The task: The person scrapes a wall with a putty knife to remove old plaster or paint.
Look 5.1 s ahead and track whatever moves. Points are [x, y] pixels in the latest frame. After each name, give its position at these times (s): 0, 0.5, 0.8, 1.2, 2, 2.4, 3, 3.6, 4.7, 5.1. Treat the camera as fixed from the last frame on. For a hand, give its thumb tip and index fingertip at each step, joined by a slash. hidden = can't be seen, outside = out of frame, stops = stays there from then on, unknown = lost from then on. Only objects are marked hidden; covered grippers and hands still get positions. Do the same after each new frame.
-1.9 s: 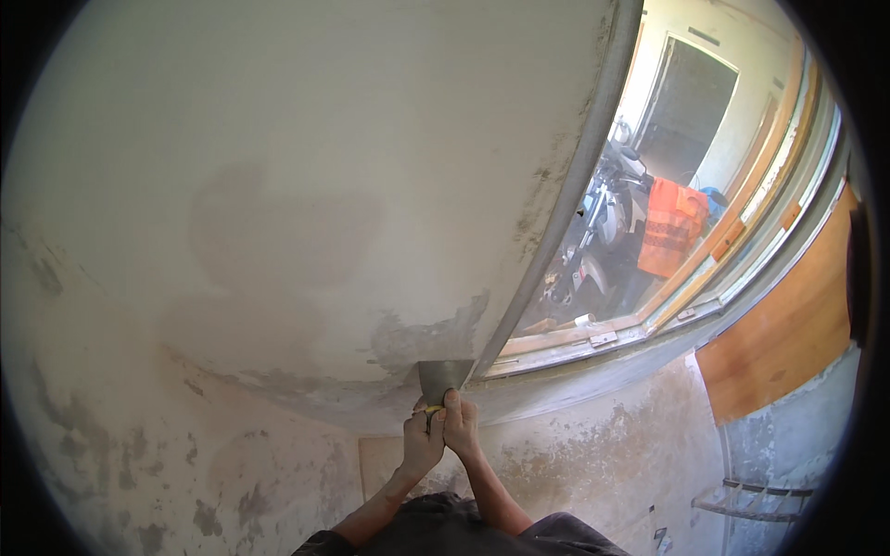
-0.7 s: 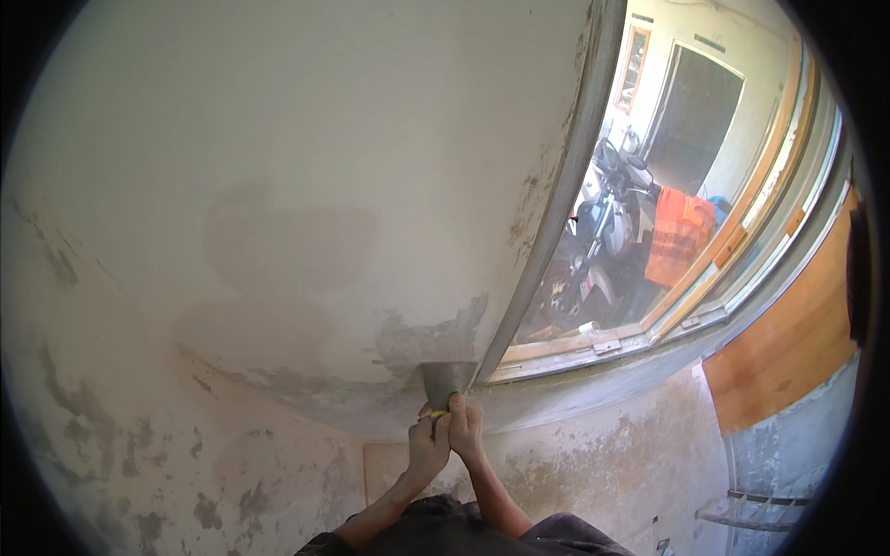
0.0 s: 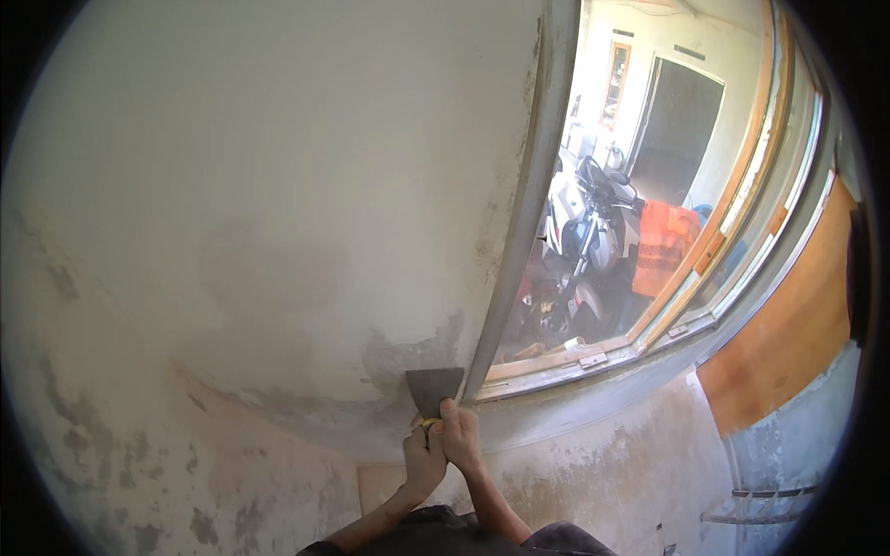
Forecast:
right hand: [446, 401]/[433, 421] [442, 399]/[421, 421] [444, 397]/[423, 416] [444, 395]/[421, 411] [446, 389]/[432, 414] [445, 392]/[426, 418] [446, 393]/[422, 415] [456, 383]/[441, 407] [447, 393]/[432, 422] [448, 387]/[432, 412]

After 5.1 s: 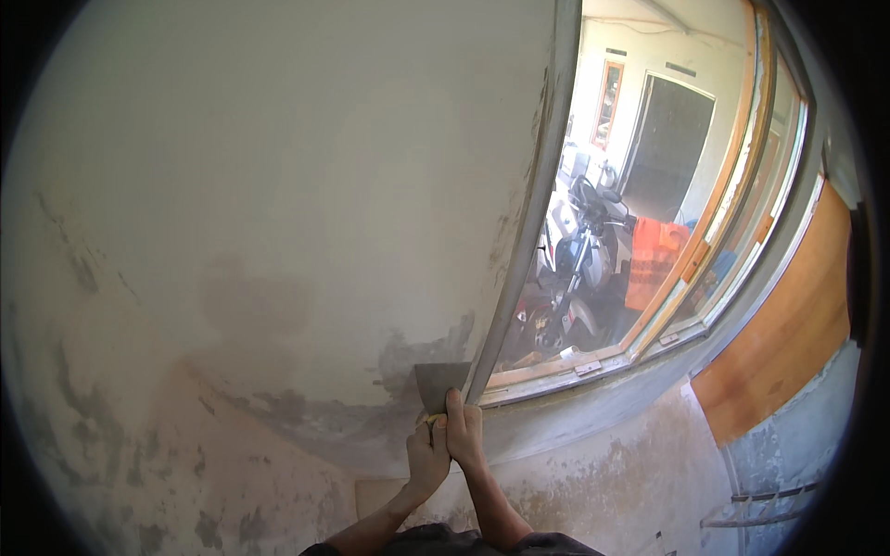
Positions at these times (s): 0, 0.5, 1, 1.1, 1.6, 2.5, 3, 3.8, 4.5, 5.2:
wide putty knife with yellow handle: [437, 393] [437, 393] [445, 376] [445, 369] [451, 374] [459, 364] [457, 367] [437, 366] [438, 363] [432, 377]
left hand: [441, 420]/[445, 424] [442, 415]/[450, 418] [446, 405]/[454, 412] [449, 400]/[456, 407] [455, 403]/[463, 409] [463, 396]/[476, 402] [458, 399]/[469, 405] [435, 398]/[444, 403] [437, 396]/[445, 399] [433, 405]/[439, 403]
right hand: [452, 393]/[436, 418] [455, 392]/[437, 415] [461, 372]/[444, 403] [462, 367]/[446, 397] [470, 371]/[452, 406] [479, 360]/[457, 397] [474, 365]/[456, 403] [455, 363]/[437, 398] stops

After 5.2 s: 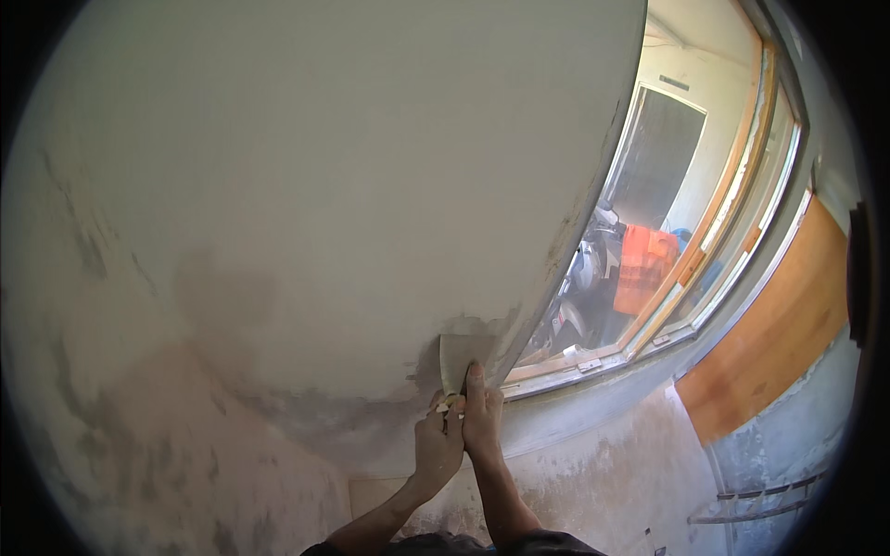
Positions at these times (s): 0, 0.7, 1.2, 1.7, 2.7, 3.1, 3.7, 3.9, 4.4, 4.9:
wide putty knife with yellow handle: [458, 370] [481, 327] [475, 339] [474, 365] [486, 350] [485, 358] [495, 348] [493, 346] [509, 322] [502, 307]
left hand: [460, 397]/[463, 396] [475, 370]/[480, 367] [472, 377]/[475, 375] [470, 391]/[470, 390] [480, 382]/[478, 384] [478, 389]/[478, 389] [487, 381]/[482, 377] [489, 379]/[483, 377] [500, 358]/[496, 359] [497, 355]/[497, 352]
right hand: [480, 359]/[457, 389] [500, 328]/[465, 358] [501, 335]/[465, 355] [495, 359]/[463, 373] [504, 348]/[472, 359] [501, 355]/[471, 371] [512, 346]/[475, 361] [517, 342]/[480, 360] [528, 322]/[487, 343] [520, 311]/[485, 336]

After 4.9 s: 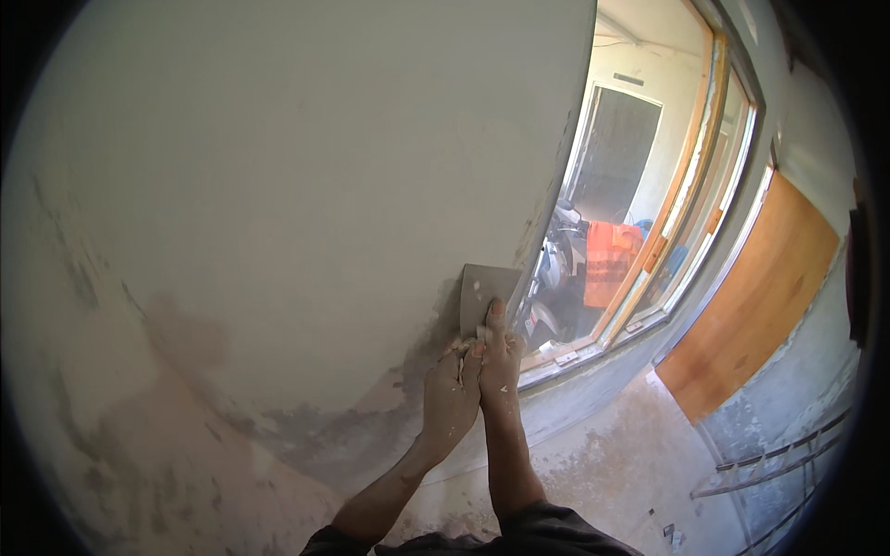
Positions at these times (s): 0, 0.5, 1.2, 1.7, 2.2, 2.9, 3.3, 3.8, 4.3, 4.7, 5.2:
wide putty knife with yellow handle: [478, 309] [473, 310] [477, 297] [476, 305] [453, 319] [465, 275] [463, 298] [439, 358] [437, 346] [438, 348] [443, 321]
left hand: [479, 354]/[479, 353] [473, 347]/[473, 347] [477, 341]/[480, 339] [473, 347]/[470, 341] [457, 348]/[453, 339] [467, 323]/[468, 326] [462, 341]/[463, 344] [444, 387]/[446, 392] [447, 373]/[442, 379] [447, 382]/[439, 380] [449, 361]/[443, 361]
right hand: [496, 310]/[465, 338] [492, 304]/[463, 328] [491, 304]/[474, 324] [489, 307]/[467, 330] [486, 299]/[461, 312] [484, 280]/[459, 310] [480, 301]/[452, 343] [460, 347]/[430, 382] [467, 332]/[432, 356] [463, 341]/[435, 360] [464, 322]/[439, 355]

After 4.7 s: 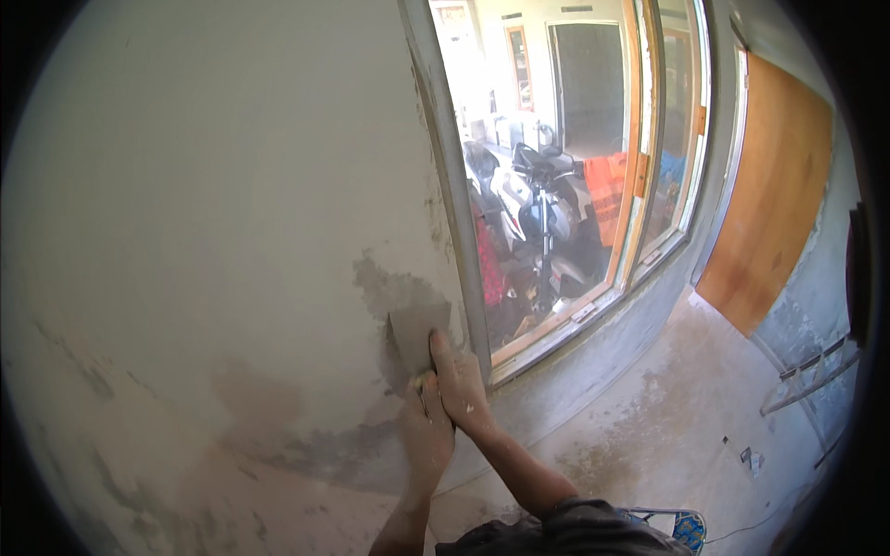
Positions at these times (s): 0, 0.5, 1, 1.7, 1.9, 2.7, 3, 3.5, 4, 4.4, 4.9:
wide putty knife with yellow handle: [420, 347] [415, 320] [430, 294] [419, 334] [428, 284] [406, 287] [406, 299] [412, 289] [413, 322] [420, 335] [408, 343]
left hand: [434, 379]/[433, 377] [428, 359]/[431, 358] [434, 339]/[439, 339] [429, 356]/[433, 359] [439, 330]/[445, 329] [415, 333]/[423, 339] [407, 344]/[417, 345] [415, 336]/[416, 336] [413, 360]/[416, 363] [423, 368]/[420, 369] [408, 376]/[401, 372]
right hand: [438, 335]/[424, 358] [431, 317]/[424, 353] [434, 314]/[434, 294] [434, 320]/[430, 328] [445, 282]/[436, 314] [419, 286]/[413, 304] [415, 303]/[416, 295] [418, 300]/[420, 289] [425, 311]/[418, 306] [438, 322]/[424, 322] [425, 335]/[417, 333]

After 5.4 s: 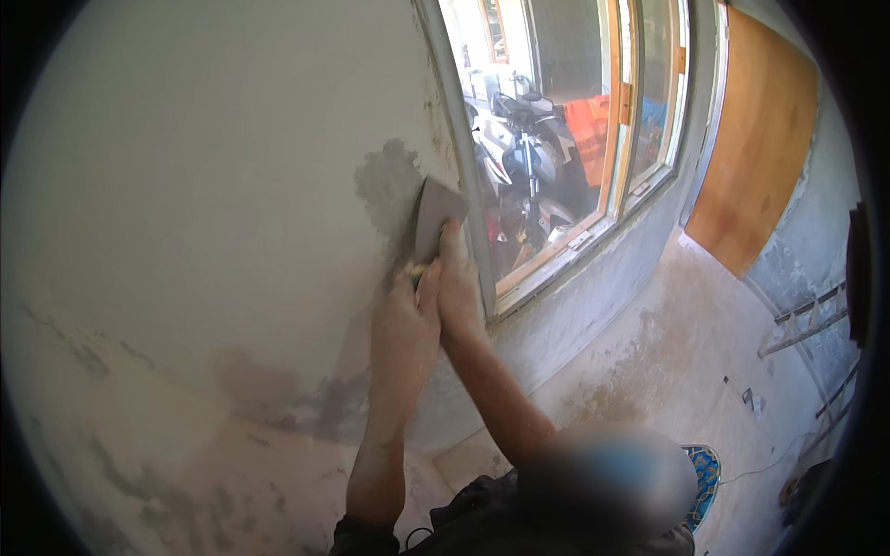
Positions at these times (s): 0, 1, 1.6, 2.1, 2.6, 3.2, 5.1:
wide putty knife with yellow handle: [431, 232] [433, 236] [432, 212] [447, 191] [465, 215] [470, 228] [442, 249]
left hand: [435, 268]/[421, 276] [436, 271]/[427, 276] [438, 247]/[431, 252] [457, 236]/[452, 241] [475, 252]/[483, 258] [485, 256]/[486, 255] [456, 285]/[473, 301]
right hand: [459, 226]/[422, 251] [443, 226]/[431, 238] [447, 209]/[442, 223] [460, 182]/[451, 213] [476, 206]/[466, 242] [477, 220]/[480, 211] [461, 233]/[454, 280]

